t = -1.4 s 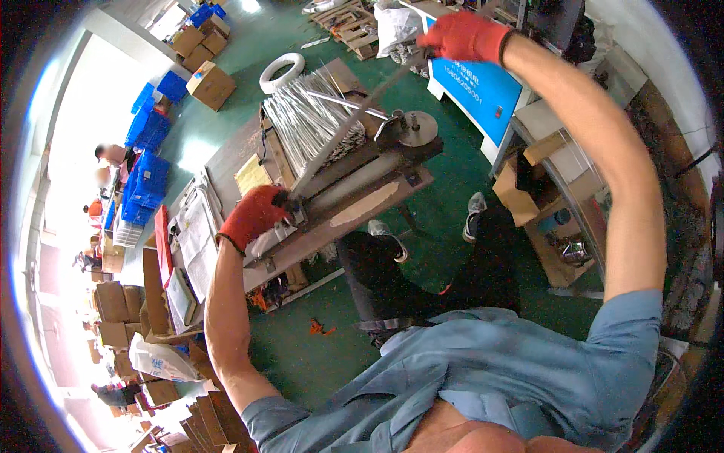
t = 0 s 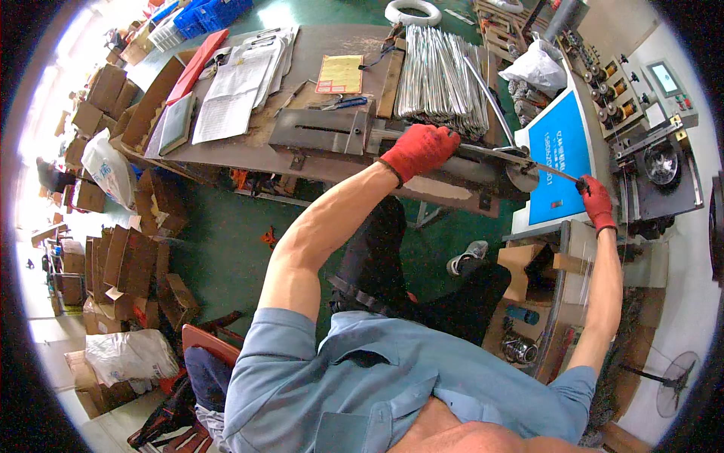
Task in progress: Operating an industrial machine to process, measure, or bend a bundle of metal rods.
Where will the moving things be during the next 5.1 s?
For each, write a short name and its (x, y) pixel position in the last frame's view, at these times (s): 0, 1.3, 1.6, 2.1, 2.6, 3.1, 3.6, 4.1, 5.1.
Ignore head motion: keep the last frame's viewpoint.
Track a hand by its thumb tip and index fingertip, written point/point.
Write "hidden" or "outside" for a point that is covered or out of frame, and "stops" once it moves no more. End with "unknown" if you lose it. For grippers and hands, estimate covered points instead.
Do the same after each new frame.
bundle of metal rods: (486, 153) (505, 160) (502, 157) (507, 159) (508, 160) (502, 156) (503, 157) (506, 159) (511, 159)
steel bender lever handle: (490, 100) (490, 100) (490, 100) (490, 100) (490, 100) (490, 100) (490, 100) (559, 164) (516, 232)
left hand: (448, 146)/(447, 142) (470, 159)/(469, 147) (483, 154)/(483, 148) (483, 161)/(486, 152) (483, 160)/(485, 151) (484, 164)/(479, 150) (481, 162)/(478, 149) (479, 161)/(476, 147) (491, 163)/(480, 150)
right hand: (585, 188)/(585, 176) (538, 175)/(539, 168) (539, 174)/(540, 167) (544, 176)/(545, 167) (544, 174)/(545, 166) (540, 173)/(541, 168) (538, 180)/(500, 127) (576, 211)/(579, 156) (514, 259)/(502, 266)

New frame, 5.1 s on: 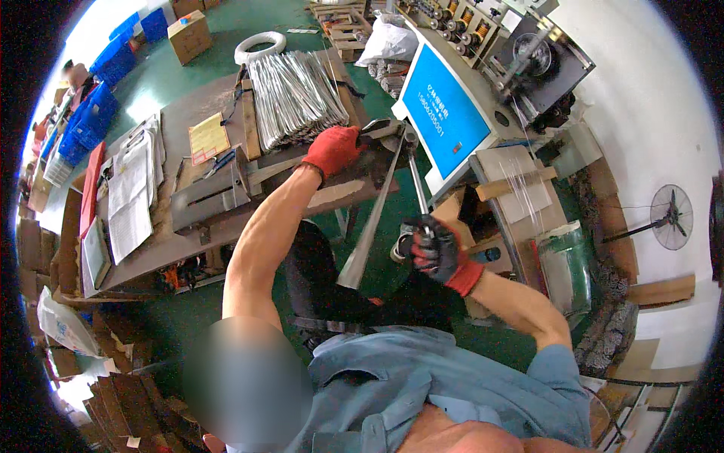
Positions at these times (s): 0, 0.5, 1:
steel bender lever handle: (419, 190) (369, 181) (364, 191)
left hand: (370, 145)/(355, 138) (339, 169)/(332, 154) (311, 175)/(312, 166)
right hand: (435, 215)/(427, 226) (320, 203)/(306, 199) (316, 221)/(307, 218)

